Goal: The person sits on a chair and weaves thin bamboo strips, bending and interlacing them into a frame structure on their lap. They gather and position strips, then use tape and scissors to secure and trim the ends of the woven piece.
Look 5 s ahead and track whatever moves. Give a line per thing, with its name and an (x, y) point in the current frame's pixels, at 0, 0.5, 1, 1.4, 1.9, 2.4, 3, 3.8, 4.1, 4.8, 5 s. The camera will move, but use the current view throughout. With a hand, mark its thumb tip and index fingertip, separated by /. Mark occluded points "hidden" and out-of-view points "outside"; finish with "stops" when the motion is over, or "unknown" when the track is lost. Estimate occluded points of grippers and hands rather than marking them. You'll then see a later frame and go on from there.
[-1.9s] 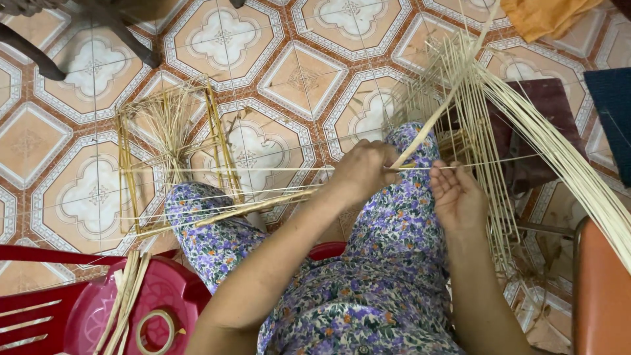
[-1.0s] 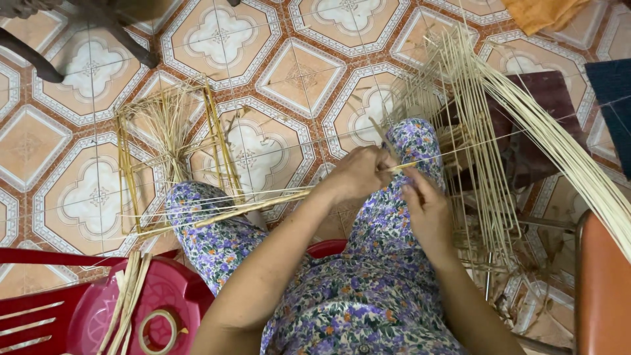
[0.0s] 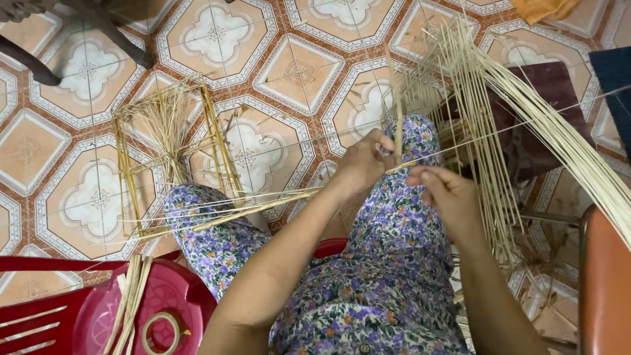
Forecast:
flat pale binding strip: (398, 123) (411, 175) (418, 117) (404, 177) (410, 182) (426, 130) (444, 166) (409, 132) (409, 171) (423, 144) (415, 153)
left hand: (397, 161)/(389, 155) (397, 173)/(402, 170) (399, 160)/(393, 159) (396, 161)/(400, 164) (413, 155)/(410, 162) (414, 165)/(399, 162) (412, 156)/(382, 114) (408, 155)/(399, 135) (401, 153)/(399, 127) (411, 159)/(402, 156) (409, 156)/(402, 163)
right hand: (429, 170)/(417, 168) (425, 179)/(420, 182) (453, 147)/(433, 154) (405, 189)/(400, 179) (423, 198)/(411, 201) (456, 135)/(430, 136) (485, 184)/(458, 170) (433, 188)/(434, 180) (414, 181)/(407, 182) (426, 132)/(404, 140) (454, 148)/(422, 153)

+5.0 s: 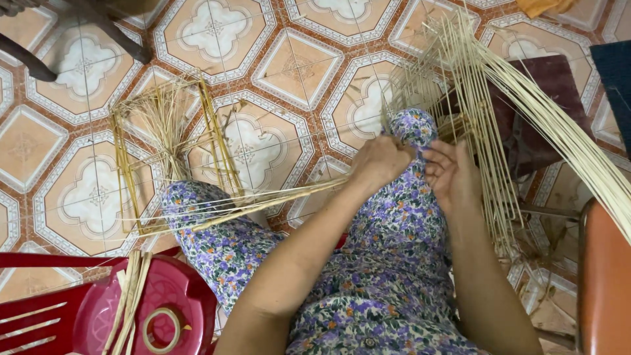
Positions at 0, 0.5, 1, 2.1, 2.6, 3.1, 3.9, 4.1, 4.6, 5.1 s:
flat pale binding strip: (416, 150) (412, 163) (408, 176) (473, 143) (416, 155) (411, 167) (460, 167) (466, 174) (474, 185) (436, 103)
left hand: (410, 153)/(404, 160) (414, 154)/(395, 166) (419, 156)/(406, 156) (411, 171)/(405, 164) (401, 164)/(398, 149) (398, 165)/(402, 160) (407, 172)/(408, 154) (413, 177)/(423, 151) (430, 172)/(428, 163) (422, 152)/(418, 155)
right hand: (456, 145)/(424, 150) (407, 180)/(410, 168) (403, 178)/(412, 168) (479, 140)/(467, 136) (438, 147)/(418, 145) (419, 155)/(411, 148) (510, 173)/(507, 198) (523, 179)/(514, 205) (521, 200)/(507, 223) (516, 164)/(526, 158)

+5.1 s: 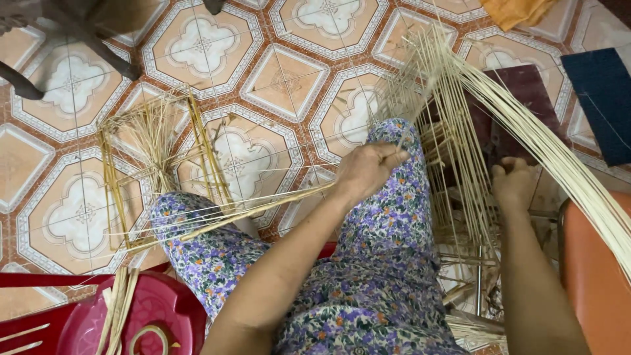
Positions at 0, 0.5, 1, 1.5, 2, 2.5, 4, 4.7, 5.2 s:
rectangular frame with thin bamboo strips: (281, 198) (277, 201) (279, 198) (274, 201) (273, 204) (275, 201) (293, 210) (296, 207) (298, 196)
flat pale binding strip: (419, 108) (377, 105) (391, 106) (413, 115) (414, 117) (365, 87) (418, 153) (351, 167) (352, 199)
black scissors: (496, 148) (503, 149) (479, 213) (438, 220) (407, 212) (494, 219) hidden hidden hidden
left hand: (407, 156)/(403, 159) (396, 144)/(398, 154) (399, 137)/(401, 142) (414, 142)/(412, 142) (413, 143)/(410, 141) (380, 132)/(389, 130) (327, 201)/(329, 197) (332, 154)/(333, 145) (285, 257)/(279, 256)
right hand: (499, 165)/(508, 160) (500, 171)/(519, 158) (495, 228)/(502, 197) (459, 230)/(467, 191) (449, 211)/(451, 173) (497, 205)/(501, 189) (433, 152)/(416, 165) (345, 188)/(345, 182) (365, 213)/(357, 211)

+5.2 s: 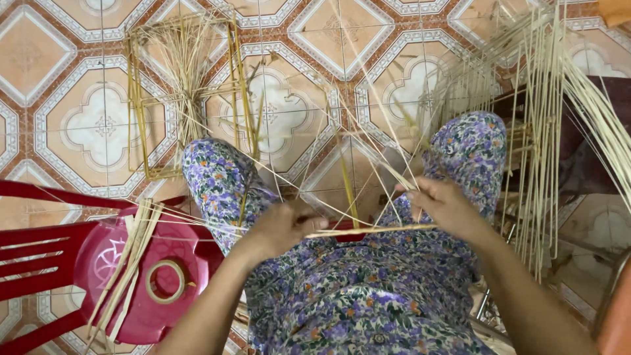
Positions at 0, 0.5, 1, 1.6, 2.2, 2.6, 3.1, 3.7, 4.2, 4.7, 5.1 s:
rectangular frame with thin bamboo strips: (345, 163) (314, 111) (310, 98) (323, 98) (321, 93) (324, 89) (323, 94) (317, 101) (331, 95) (331, 107) (326, 108)
flat pale binding strip: (399, 177) (359, 184) (348, 187) (332, 194) (333, 182) (336, 180) hidden hidden hidden hidden hidden
left hand: (325, 223)/(314, 220) (275, 220)/(260, 215) (271, 232)/(265, 226) (303, 207)/(303, 196) (293, 216)/(289, 212) (326, 195)/(327, 190) (320, 202)/(317, 188) (203, 186)/(212, 187) (288, 147)/(295, 161) (323, 164)/(320, 158) (329, 142)/(323, 147)
right hand: (410, 195)/(401, 192) (377, 203)/(372, 207) (364, 206)/(360, 206) (340, 216)/(339, 217) (343, 202)/(344, 208) (343, 198)/(337, 192) (323, 191)/(328, 181) (322, 194)/(328, 195) (327, 190)/(333, 187) (337, 173)/(333, 174) (334, 175)/(329, 168)

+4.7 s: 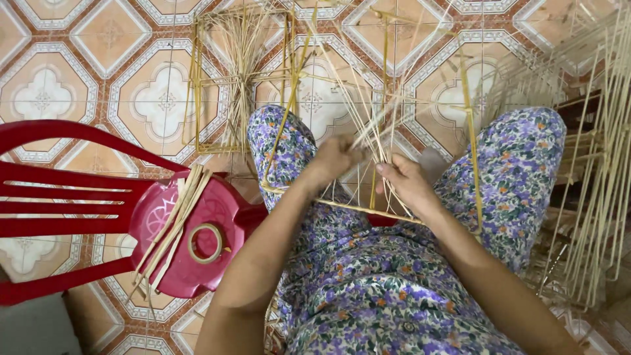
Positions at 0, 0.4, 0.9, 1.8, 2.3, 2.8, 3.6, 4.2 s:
rectangular frame with thin bamboo strips: (383, 99) (378, 99) (383, 95) (383, 94) (392, 111) (390, 96) (387, 105) (383, 110)
flat pale binding strip: hidden hidden hidden (425, 175) (406, 110) (428, 82) (412, 81) (450, 52)
left hand: (367, 154)/(364, 148) (377, 132)/(369, 138) (389, 126)/(376, 109) (380, 98)/(380, 96) (392, 107)/(388, 102) (403, 61)/(396, 70) (417, 75)/(399, 82) (393, 78)/(377, 82)
right hand: (379, 165)/(375, 167) (376, 167)/(371, 160) (375, 168)/(372, 178) (431, 136)/(427, 141) (410, 109)/(411, 115) (455, 87)/(451, 84) (400, 106)/(396, 114) (465, 60)/(462, 74)

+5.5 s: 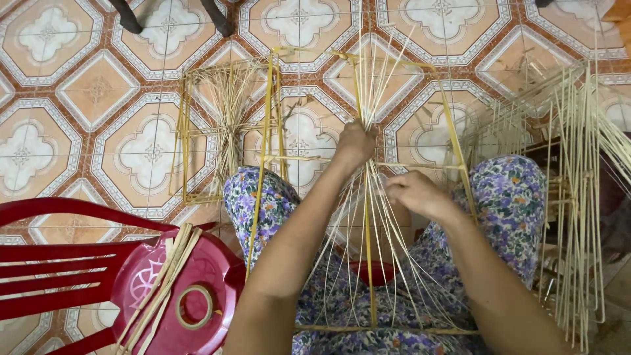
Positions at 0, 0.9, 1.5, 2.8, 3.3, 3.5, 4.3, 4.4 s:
rectangular frame with thin bamboo strips: (367, 166) (367, 160) (364, 155) (369, 151) stops
flat pale binding strip: (383, 177) (355, 168) (349, 162) (380, 154) (380, 166) (376, 171) (373, 154) (374, 153)
left hand: (375, 129)/(364, 131) (353, 151)/(331, 162) (349, 162)/(351, 159) (381, 166)/(379, 169) (379, 163)/(381, 164) (373, 170)/(375, 166) (371, 156)/(363, 151) (370, 159)/(361, 155)
right hand: (395, 193)/(390, 194) (360, 173)/(359, 173) (357, 166)/(356, 170) (384, 146)/(386, 143) (387, 169)/(389, 167) (382, 174)/(381, 171) (379, 157)/(375, 150) (381, 154)/(379, 148)

